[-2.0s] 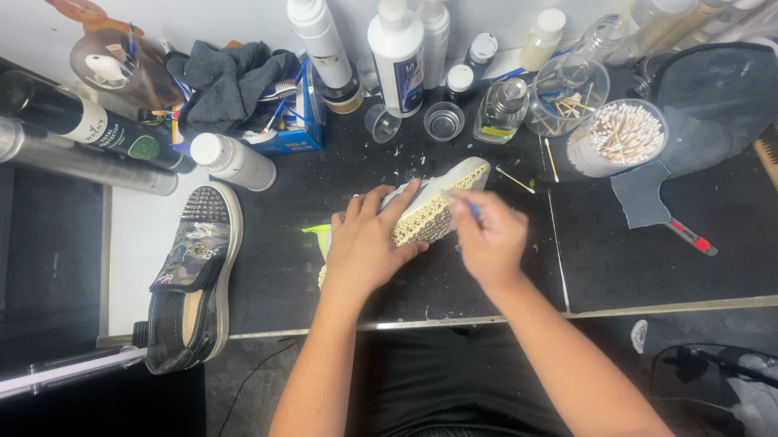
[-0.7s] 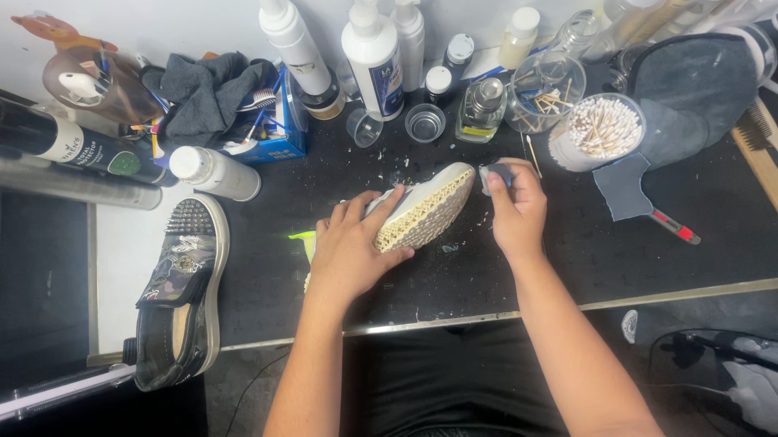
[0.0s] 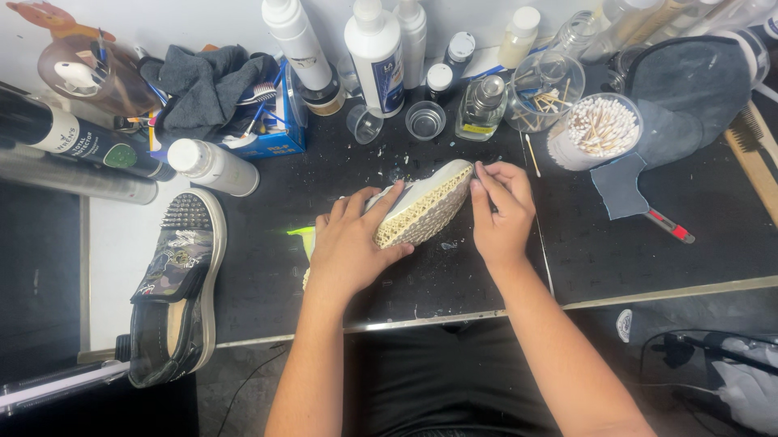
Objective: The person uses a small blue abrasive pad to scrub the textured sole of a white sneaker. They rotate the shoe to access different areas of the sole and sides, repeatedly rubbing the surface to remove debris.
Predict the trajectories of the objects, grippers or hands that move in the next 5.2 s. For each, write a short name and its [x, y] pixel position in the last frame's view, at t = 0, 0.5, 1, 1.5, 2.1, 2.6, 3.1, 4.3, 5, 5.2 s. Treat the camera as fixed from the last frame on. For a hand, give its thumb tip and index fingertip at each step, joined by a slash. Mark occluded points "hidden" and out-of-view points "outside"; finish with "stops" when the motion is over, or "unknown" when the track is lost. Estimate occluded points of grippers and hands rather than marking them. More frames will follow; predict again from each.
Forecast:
white sneaker with cream lattice sole: [388, 220] [369, 224] [360, 223] [352, 220] [348, 237] [345, 226] [356, 241] [357, 240] [346, 231] [343, 230]
small blue abrasive pad: [478, 174] [486, 177] [482, 185] [471, 185] [482, 185] [475, 191] [468, 211] [475, 192] [449, 192] [450, 188]
left hand: [412, 255]/[400, 182] [358, 259]/[378, 181] [344, 262]/[366, 187] [368, 253]/[372, 176] [402, 218]/[393, 193] [406, 199]/[400, 169] [459, 235]/[459, 176] [444, 230]/[449, 194] [421, 214]/[423, 180] [421, 213]/[421, 181]
right hand: [476, 182]/[480, 164] [489, 176]/[484, 162] [481, 182]/[478, 168] [476, 183]/[476, 176] [482, 179]/[478, 172] [474, 195]/[482, 185] [474, 210]/[467, 206] [475, 202]/[476, 189] [448, 194]/[449, 197] [448, 188]/[449, 190]

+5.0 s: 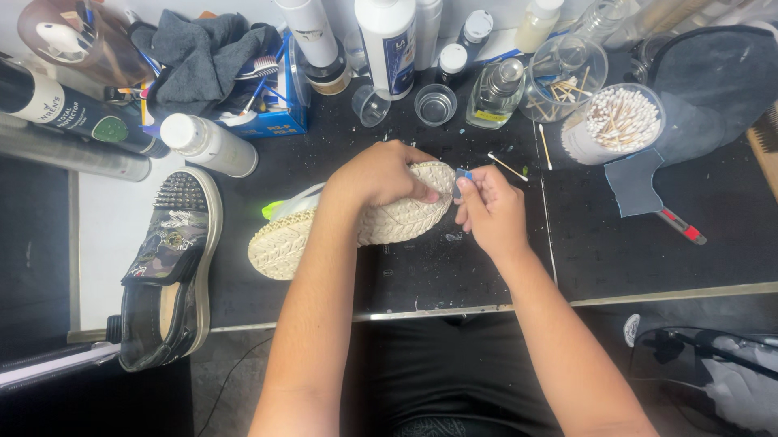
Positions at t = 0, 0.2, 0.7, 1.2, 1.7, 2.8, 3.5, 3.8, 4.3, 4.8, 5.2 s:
small blue abrasive pad: [463, 181] [464, 177] [465, 173] [461, 181] [465, 178] [468, 174] [466, 176] [467, 177] [464, 160] [466, 165] [468, 166]
right hand: [462, 183]/[463, 186] [462, 176]/[463, 179] [463, 175]/[465, 181] [459, 178]/[460, 182] [464, 181]/[465, 185] [464, 177]/[466, 181] [462, 175]/[464, 178] [463, 174]/[464, 177] [462, 166]/[461, 167] stops

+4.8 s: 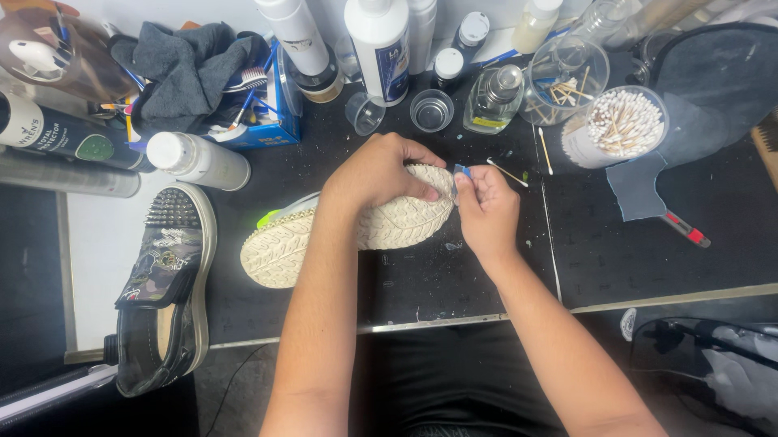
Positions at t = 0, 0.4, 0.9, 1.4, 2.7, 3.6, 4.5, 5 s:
small blue abrasive pad: [461, 172] [462, 174] [462, 172] [465, 179] [464, 186] [464, 183] [471, 211] [461, 205]
right hand: [458, 176]/[458, 177] [461, 176]/[460, 178] [459, 177]/[459, 178] [459, 183]/[460, 188] [462, 190]/[463, 191] [460, 186]/[465, 187] [470, 210]/[469, 216] [459, 209]/[459, 215]

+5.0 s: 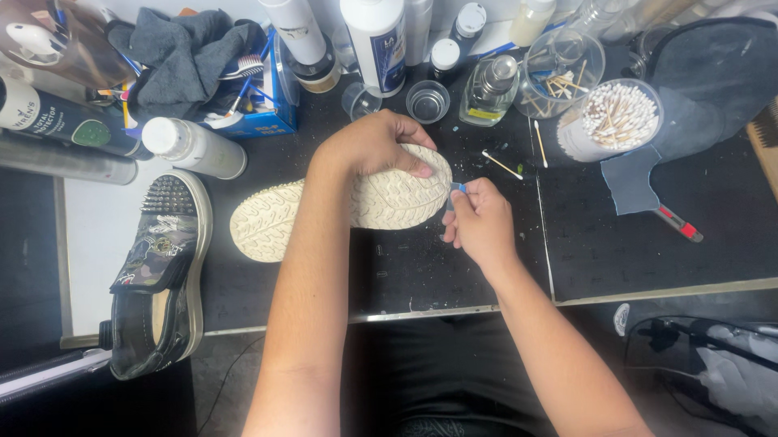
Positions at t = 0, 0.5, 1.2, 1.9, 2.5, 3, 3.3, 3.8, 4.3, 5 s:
white sneaker with cream lattice sole: [342, 203] [340, 200] [340, 202] [342, 199] [341, 198] [342, 196] [342, 198] [341, 199] [338, 192] [338, 176]
small blue abrasive pad: [457, 191] [455, 198] [451, 199] [452, 194] [449, 205] [461, 183] [461, 179] [459, 185] [492, 192] [453, 196]
left hand: [429, 178]/[432, 149] [427, 177]/[432, 148] [425, 178]/[429, 151] [427, 175]/[431, 149] [427, 174]/[431, 147] [430, 174]/[431, 146] [430, 173]/[432, 147] [428, 175]/[433, 149] [423, 230]/[421, 135] [419, 214]/[423, 139]
right hand: [455, 194]/[454, 201] [450, 198]/[449, 203] [451, 194]/[449, 202] [454, 182]/[451, 194] [448, 199]/[445, 214] [457, 185]/[456, 195] [458, 182]/[456, 192] [455, 185]/[453, 192] [489, 192]/[486, 191] [449, 203]/[452, 189]

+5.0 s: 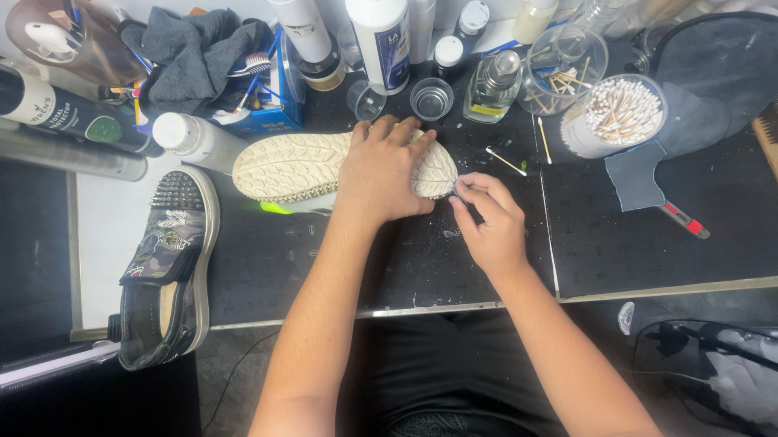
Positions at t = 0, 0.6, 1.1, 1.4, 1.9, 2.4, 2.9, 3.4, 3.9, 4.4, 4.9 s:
small blue abrasive pad: [458, 191] [461, 190] [463, 191] [459, 195] [456, 203] [457, 197] [457, 194] [453, 202] [482, 196] [459, 197] [454, 202]
right hand: [455, 198]/[458, 184] [471, 187]/[467, 177] [466, 182]/[465, 181] [460, 185]/[461, 188] [459, 183]/[459, 187] [460, 182]/[460, 186] [461, 180]/[463, 184] [459, 180]/[461, 184] [486, 185]/[487, 188] [463, 182]/[465, 186] [459, 184]/[461, 186]

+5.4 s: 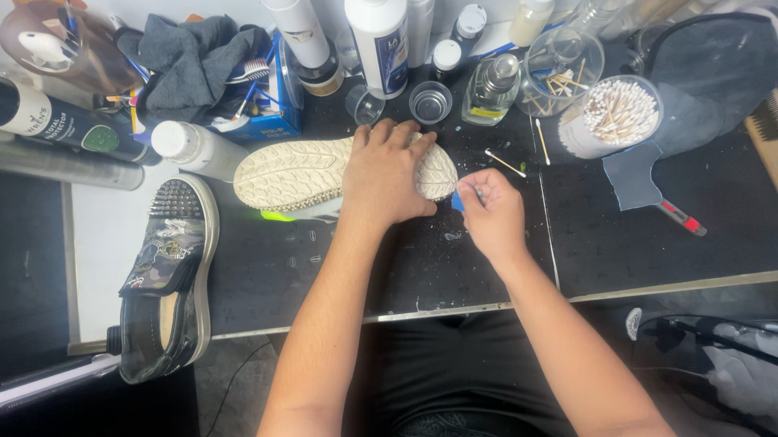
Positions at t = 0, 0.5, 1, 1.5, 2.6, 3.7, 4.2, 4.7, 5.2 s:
white sneaker with cream lattice sole: [345, 175] [346, 177] [340, 204] [343, 189] [369, 251] [333, 237] [356, 228] stops
small blue abrasive pad: [458, 202] [462, 193] [489, 188] [497, 177] [493, 186] [485, 190] [463, 178] [446, 190] [437, 190]
left hand: [426, 211]/[430, 134] [428, 211]/[430, 132] [395, 213]/[382, 152] [306, 219]/[228, 177] [383, 206]/[407, 154] [356, 234]/[379, 175] [379, 224]/[400, 164] [380, 223]/[397, 161] [358, 271]/[365, 188]
right hand: [459, 185]/[460, 187] [463, 180]/[462, 182] [489, 184]/[499, 174] [489, 182]/[508, 164] [488, 188]/[495, 179] [480, 193]/[488, 185] [465, 189]/[467, 176] [446, 199]/[444, 191] [434, 200]/[430, 196]

